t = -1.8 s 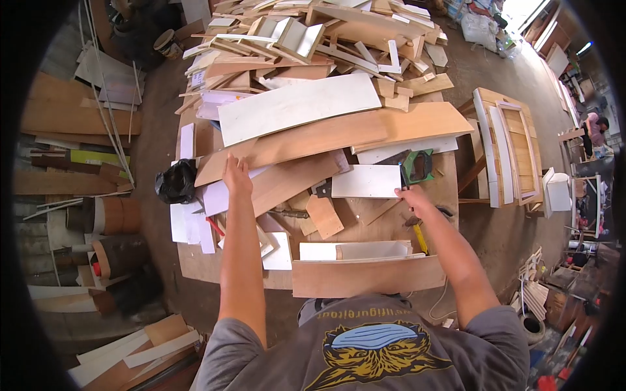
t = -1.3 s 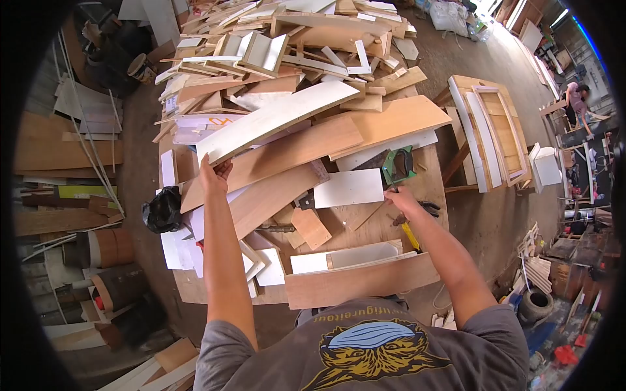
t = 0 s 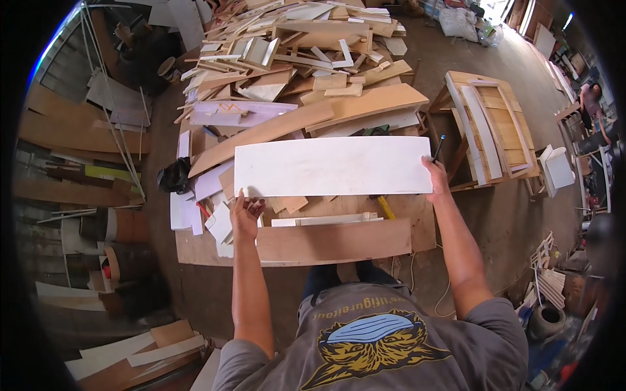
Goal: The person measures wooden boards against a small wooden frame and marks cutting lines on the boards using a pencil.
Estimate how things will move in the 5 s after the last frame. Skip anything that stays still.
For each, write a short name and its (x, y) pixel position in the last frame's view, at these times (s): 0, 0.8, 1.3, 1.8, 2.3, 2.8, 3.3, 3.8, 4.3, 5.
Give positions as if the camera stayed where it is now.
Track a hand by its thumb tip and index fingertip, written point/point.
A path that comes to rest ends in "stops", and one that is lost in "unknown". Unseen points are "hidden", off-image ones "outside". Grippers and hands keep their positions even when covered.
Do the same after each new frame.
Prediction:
long white board: (334, 166) (324, 200) (329, 232) (355, 246) (328, 197) (298, 125) (310, 110) (340, 85) (341, 89) (343, 89)
long brown plywood board: (262, 131) (262, 131) (262, 131) (262, 131) (262, 131) (262, 131) (245, 146) (257, 157) (251, 157) (286, 200)
dark pencil with blue end: (438, 150) (444, 203) (435, 222) (460, 234) (434, 177) (388, 106) (394, 85) (425, 89) (415, 111) (426, 180)
left hand: (239, 193)/(247, 193) (220, 219)/(229, 211) (228, 250)/(237, 248) (250, 271)/(258, 266) (220, 220)/(231, 217) (203, 152)/(212, 151) (235, 150)/(243, 152) (232, 172)/(236, 172) (224, 176)/(230, 177) (218, 221)/(246, 192)
right hand: (424, 157)/(418, 158) (426, 209)/(418, 199) (421, 231)/(413, 226) (449, 244)/(438, 239) (424, 188)/(416, 188) (373, 114)/(370, 115) (378, 90)/(373, 91) (407, 89)/(404, 89) (404, 112)/(407, 120) (402, 188)/(403, 179)

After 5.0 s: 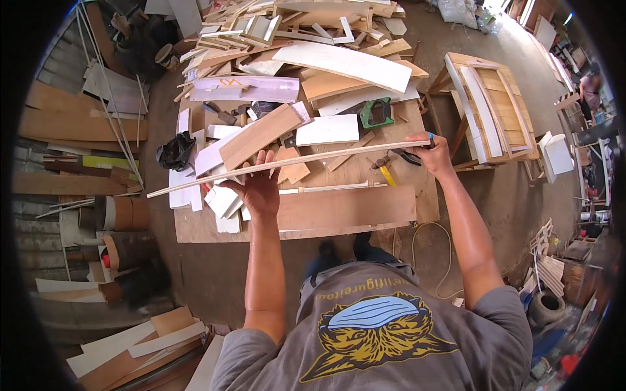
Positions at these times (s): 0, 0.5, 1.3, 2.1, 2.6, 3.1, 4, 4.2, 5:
long brown plywood board: (290, 161) (300, 191) (349, 231) (358, 211) (358, 211) (364, 204) stops
dark pencil with blue end: (430, 142) (473, 170) (474, 200) (469, 180) (468, 180) (404, 184) (403, 190) (406, 187) (406, 183)
left hand: (220, 181)/(248, 157) (193, 210)/(203, 194) (247, 232)/(247, 221) (260, 214)/(256, 205) (261, 214)/(260, 210) (261, 211)/(257, 206) (241, 219)/(245, 218) (242, 217)/(244, 216) (247, 209)/(247, 210)
right hand: (406, 149)/(407, 140) (445, 169)/(450, 168) (460, 207)/(461, 211) (457, 188)/(458, 190) (457, 187)/(460, 188) (405, 190)/(409, 178) (406, 193)/(409, 177) (406, 192)/(410, 174) (406, 188)/(410, 178)

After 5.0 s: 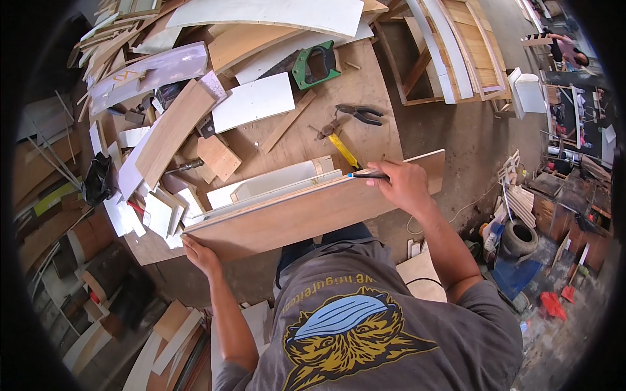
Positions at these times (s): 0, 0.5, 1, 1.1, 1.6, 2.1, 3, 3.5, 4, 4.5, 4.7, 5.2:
dark pencil with blue end: (369, 175) (365, 170) stops
left hand: (185, 238)/(186, 231) (185, 230)/(185, 228) (188, 228)/(191, 229) (188, 228)/(193, 228) (188, 226)/(190, 225) (188, 225)/(191, 224) (190, 221)/(194, 223) (190, 221)/(191, 220) (190, 220)/(191, 220) (190, 221)/(189, 219) (189, 221)/(188, 219) (194, 225)/(195, 223)

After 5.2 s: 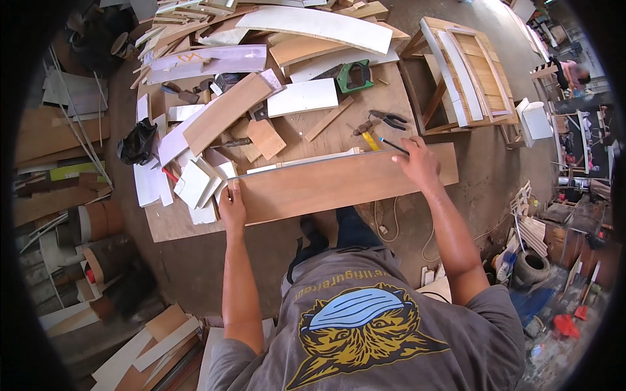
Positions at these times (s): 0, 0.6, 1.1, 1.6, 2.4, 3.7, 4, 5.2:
long brown plywood board: (345, 181) (335, 187) (326, 191) (328, 189) (325, 188) (331, 187) (330, 192) (365, 180)
dark pencil with blue end: (394, 146) (311, 198) (312, 196) (315, 193) (310, 192) (311, 192) (313, 191) (377, 179)
left hand: (236, 185)/(234, 187) (232, 199)/(232, 186) (227, 200)/(230, 186) (230, 199)/(233, 185) (229, 201)/(232, 187) (231, 197)/(231, 185) (272, 197)/(261, 176) (316, 213)/(298, 175)
right hand: (397, 158)/(403, 141) (332, 224)/(309, 173) (334, 216)/(304, 176) (337, 214)/(307, 175) (335, 213)/(304, 174) (335, 215)/(302, 175) (335, 217)/(306, 175) (399, 202)/(378, 157)

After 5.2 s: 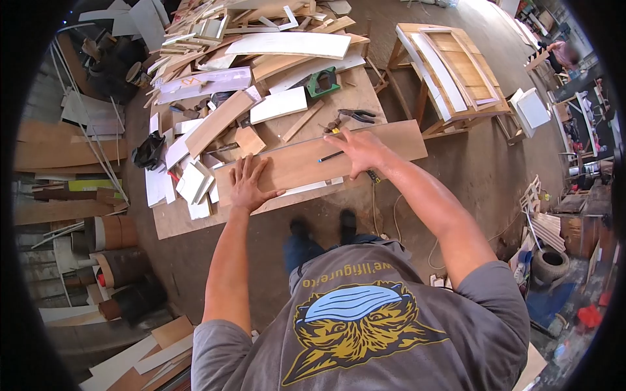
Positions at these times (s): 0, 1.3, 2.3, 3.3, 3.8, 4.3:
dark pencil with blue end: (331, 156) (328, 158) (334, 155) (373, 164) stops
left hand: (281, 193)/(265, 161) (295, 168)/(277, 151) (318, 187)/(308, 147) (319, 186)/(314, 142) stops
right hand: (356, 178)/(328, 136) (352, 178)/(321, 138) (355, 178)/(333, 133) (357, 169)/(360, 176) (357, 167)/(362, 169) (358, 172)/(360, 180)

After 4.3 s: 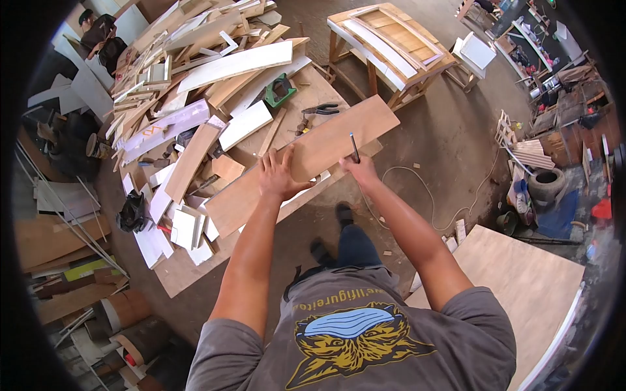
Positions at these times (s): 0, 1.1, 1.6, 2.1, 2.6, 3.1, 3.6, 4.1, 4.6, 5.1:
long brown plywood board: (306, 159) (306, 151) (303, 153) (304, 152) (309, 150) (305, 142) (301, 144) (297, 147) (281, 157) (224, 124)
dark pencil with blue end: (355, 149) (322, 129) (321, 128) (322, 129) (323, 124) (317, 101) (314, 112) (326, 121) (330, 114) (261, 88)
left hand: (313, 185)/(291, 145) (309, 167)/(289, 142) (293, 139)/(285, 145) (294, 135)/(287, 142) (295, 136)/(289, 142) (285, 142)/(279, 140) (287, 140)/(285, 142) (288, 140)/(279, 139) (218, 204)/(201, 215) (205, 200)/(202, 205)
right hand: (342, 159)/(347, 165) (311, 131)/(318, 131) (311, 130)/(316, 131) (310, 129)/(318, 129) (309, 121)/(310, 123) (309, 112)/(308, 114) (304, 119)/(305, 120) (314, 122)/(315, 120) (314, 111)/(318, 112) (249, 87)/(258, 90)

